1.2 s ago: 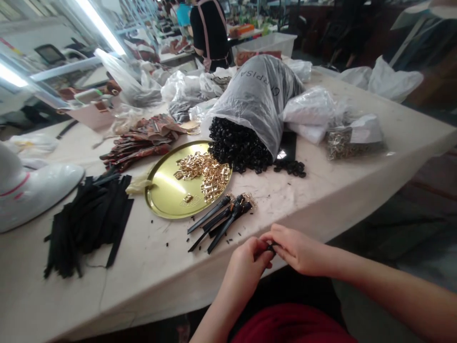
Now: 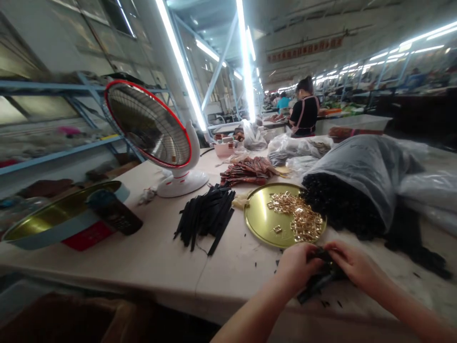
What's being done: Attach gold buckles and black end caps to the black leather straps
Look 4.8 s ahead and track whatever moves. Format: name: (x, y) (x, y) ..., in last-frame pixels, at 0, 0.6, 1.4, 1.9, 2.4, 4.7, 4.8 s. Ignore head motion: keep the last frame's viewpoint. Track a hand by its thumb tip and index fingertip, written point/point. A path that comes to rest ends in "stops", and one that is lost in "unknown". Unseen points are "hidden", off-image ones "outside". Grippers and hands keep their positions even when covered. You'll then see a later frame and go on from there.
black leather strap with gold buckle: (321, 253) (323, 281) (318, 280) stops
black leather strap: hidden hidden (358, 328) (355, 292) (373, 301) (296, 245) (299, 246)
left hand: (319, 262)/(317, 252) (231, 224)/(228, 224) (363, 335)/(362, 327) (363, 284)/(366, 291) (379, 288)/(389, 298) (299, 236)/(302, 238) (305, 236)/(306, 238)
right hand: (330, 254)/(325, 254) (331, 255)/(330, 244) (378, 294)/(361, 285) (436, 260)/(431, 258) (421, 259)/(417, 254) (318, 219)/(310, 216) (321, 222)/(313, 218)

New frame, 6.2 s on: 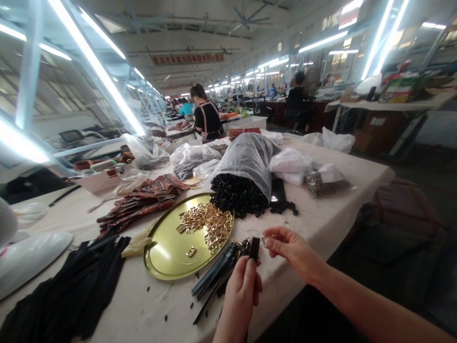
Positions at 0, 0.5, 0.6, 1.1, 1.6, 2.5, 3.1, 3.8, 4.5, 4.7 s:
black leather strap: (251, 264) (257, 263) (257, 271) (265, 281) (262, 285) (266, 258) (268, 268) (261, 275) (256, 263) (264, 266)
gold buckle: (264, 240) (258, 254) (258, 261) (264, 280) (263, 278) hidden hidden hidden hidden hidden
small black end cap: hidden hidden hidden hidden hidden (292, 208) (275, 252) (271, 256) (266, 250) (267, 251)
left hand: (257, 259)/(262, 267) (262, 265)/(265, 275) (265, 269)/(265, 270) (271, 279)/(269, 291) (268, 282)/(269, 295) (269, 254)/(269, 264) (272, 264)/(269, 274) (263, 271)/(263, 282) (263, 263)/(262, 270) (269, 265)/(269, 275)
right hand: (267, 243)/(264, 235) (263, 254)/(259, 248) (261, 264)/(260, 258) (273, 269)/(281, 280) (273, 289)/(271, 290) (292, 211)/(295, 212) (277, 251)/(277, 252) (275, 256)/(279, 258) (271, 246)/(270, 238) (271, 248)/(272, 239)

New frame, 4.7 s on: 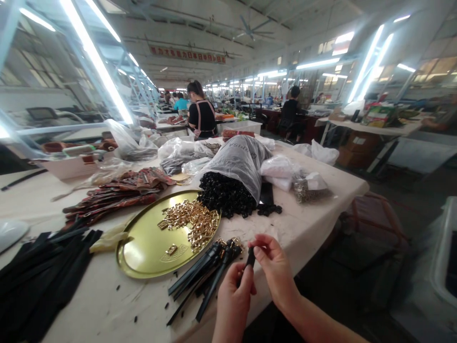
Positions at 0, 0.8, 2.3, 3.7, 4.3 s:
black leather strap: (248, 265) (252, 271) (264, 295) (253, 294) (247, 293)
small black end cap: (252, 250) (254, 266) (268, 287) hidden hidden
left hand: (253, 264)/(252, 274) (256, 273)/(256, 276) (268, 306)/(264, 298) (253, 301)/(252, 300) (250, 301)/(249, 298)
right hand: (256, 247)/(258, 238) (257, 263)/(255, 271) (269, 280)/(276, 277) (255, 287)/(258, 287) (254, 292)/(249, 289)

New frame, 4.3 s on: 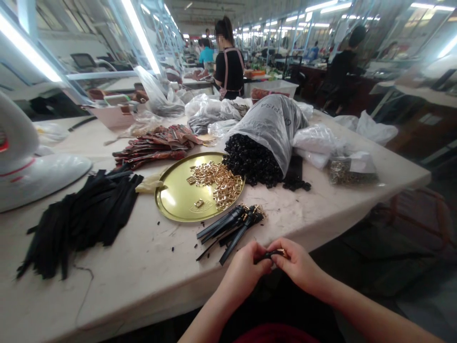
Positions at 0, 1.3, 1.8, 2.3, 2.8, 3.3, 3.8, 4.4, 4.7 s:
bunch of black leather straps: hidden hidden (116, 232) (55, 222) (160, 258) (275, 266) (292, 260) (295, 279) (299, 292)
left hand: (268, 263)/(267, 260) (130, 207)/(124, 205) (126, 226)/(119, 224) (79, 221)/(76, 220) (175, 230)/(182, 234) (278, 260)/(287, 254) (300, 258)/(303, 253) (305, 274)/(310, 267) (306, 276)/(317, 279)
right hand: (273, 257)/(268, 253) (235, 238)/(230, 221) (235, 237)/(231, 220) (234, 234)/(230, 216) (235, 225)/(231, 211) (283, 228)/(267, 240) (298, 233)/(287, 231) (299, 232)/(299, 219) (309, 229)/(300, 221)

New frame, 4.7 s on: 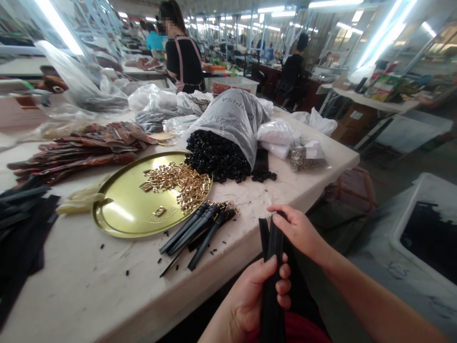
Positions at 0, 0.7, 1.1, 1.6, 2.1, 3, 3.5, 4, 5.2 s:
bunch of black leather straps: (272, 276) (238, 238) (230, 228) (228, 235) (228, 256) (167, 246) (170, 250) (195, 244) (211, 253)
small black end cap: hidden hidden (257, 181) (245, 208) (244, 245) hidden hidden hidden hidden
gold buckle: hidden hidden hidden hidden hidden (199, 195) (197, 195) (212, 209) (235, 229)
left hand: (277, 260)/(286, 259) (252, 222)/(251, 234) (243, 216)/(240, 225) (242, 225)/(238, 228) (244, 261)/(243, 256) (181, 237)/(182, 237) (185, 238)/(184, 239) (209, 229)/(205, 231) (226, 249)/(222, 251)
right hand: (276, 215)/(268, 210) (262, 202)/(255, 200) (258, 183)/(257, 184) (245, 202)/(247, 207) (246, 245)/(243, 240) (199, 195)/(203, 194) (196, 197)/(200, 195) (213, 208)/(218, 206) (235, 229)/(234, 226)

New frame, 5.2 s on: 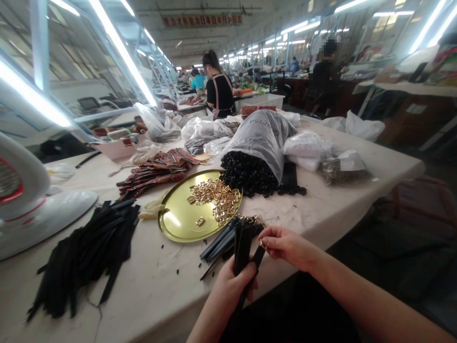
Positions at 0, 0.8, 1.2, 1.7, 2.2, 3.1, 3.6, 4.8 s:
bunch of black leather straps: (242, 264) (246, 267) (247, 266) (251, 272) (251, 274) (248, 275) (251, 278) (260, 276)
gold buckle: (263, 244) (259, 265) (259, 268) (267, 265) (267, 266) (263, 266) (269, 271) (274, 269)
left hand: (255, 263)/(251, 264) (264, 273)/(262, 273) (265, 269)/(262, 270) (269, 273)/(266, 270) (267, 276)/(265, 270) (266, 269)/(263, 271) (268, 270)/(270, 284) (275, 268)/(278, 280)
right hand: (263, 244)/(262, 241) (263, 264)/(261, 259) (266, 274)/(263, 269) (269, 255)/(267, 259) (268, 262)/(265, 266) (266, 261)/(266, 270) (270, 260)/(270, 267) (275, 262)/(277, 266)

